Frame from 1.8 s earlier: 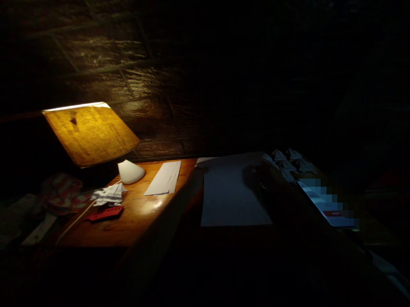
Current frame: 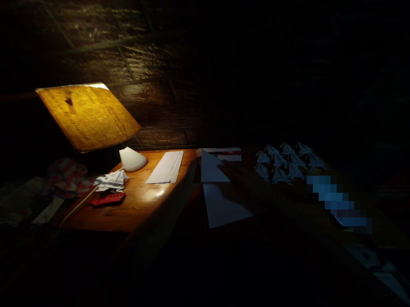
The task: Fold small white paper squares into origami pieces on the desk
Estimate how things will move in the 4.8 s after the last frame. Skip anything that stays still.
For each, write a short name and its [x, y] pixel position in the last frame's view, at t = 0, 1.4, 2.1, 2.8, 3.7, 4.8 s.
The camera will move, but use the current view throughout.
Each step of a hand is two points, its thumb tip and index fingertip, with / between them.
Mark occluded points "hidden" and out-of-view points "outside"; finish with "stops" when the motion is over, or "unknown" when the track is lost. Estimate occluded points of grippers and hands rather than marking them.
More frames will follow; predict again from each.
white paper sheet: [223, 193] [233, 210] stops
right hand: [232, 183]/[220, 168] [221, 202]/[214, 186] [221, 214]/[213, 196] [222, 216]/[219, 206] [224, 224]/[220, 208] [225, 222]/[220, 211]

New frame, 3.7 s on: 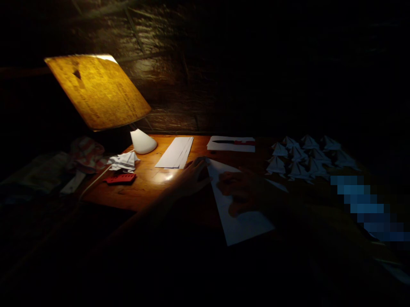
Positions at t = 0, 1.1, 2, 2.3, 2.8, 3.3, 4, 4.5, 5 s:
left hand: [211, 178]/[211, 165] [211, 178]/[211, 160] [223, 175]/[223, 161] [219, 176]/[221, 162] [220, 176]/[221, 161] [222, 177]/[214, 158] [217, 205]/[231, 191] [225, 202]/[230, 183] [230, 196]/[231, 183]
right hand: [230, 215]/[227, 199] [232, 214]/[228, 201] [231, 215]/[227, 203] [229, 197]/[225, 189] [220, 202]/[230, 171] [256, 215]/[265, 186] [244, 154]/[239, 153] [246, 166]/[256, 155] unknown

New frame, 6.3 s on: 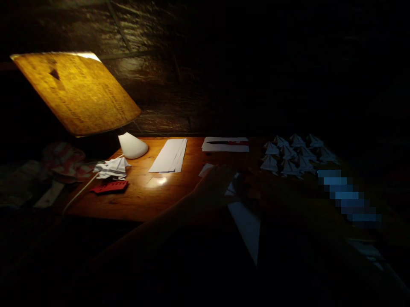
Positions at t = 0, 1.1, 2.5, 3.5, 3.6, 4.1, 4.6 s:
white paper sheet: [240, 207] [242, 208] [241, 198] [219, 189] stops
red-handled knife: [228, 142] [228, 142] [228, 142] [228, 142] [227, 144] [235, 167] [246, 194]
left hand: [239, 200]/[238, 174] [238, 196]/[235, 179] [237, 194]/[221, 174] [215, 186]/[218, 169] [215, 186]/[218, 169] [215, 181]/[222, 175] [214, 172]/[219, 172]
right hand: [256, 194]/[242, 183] [240, 202]/[240, 182] [247, 204]/[253, 176] [236, 149]/[234, 145] [238, 145]/[236, 140] [243, 140]/[245, 137] [287, 193]/[279, 189]

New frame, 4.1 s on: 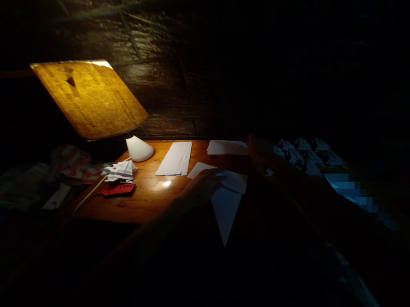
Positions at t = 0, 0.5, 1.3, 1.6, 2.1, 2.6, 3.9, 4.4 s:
red-handled knife: [241, 169] [252, 197] hidden hidden hidden hidden hidden [239, 183]
left hand: [221, 184]/[227, 178] [221, 175]/[225, 175] [223, 212]/[230, 189] [222, 212]/[228, 191] [222, 211]/[232, 190] [221, 211]/[231, 190] [217, 209]/[224, 185] [221, 185]/[219, 182]
right hand: [248, 143]/[250, 140] [294, 196]/[285, 192] [258, 186]/[256, 185] [260, 185]/[257, 182] [263, 184]/[259, 182] [258, 184]/[255, 184] [259, 182]/[256, 181] [289, 186]/[285, 185]

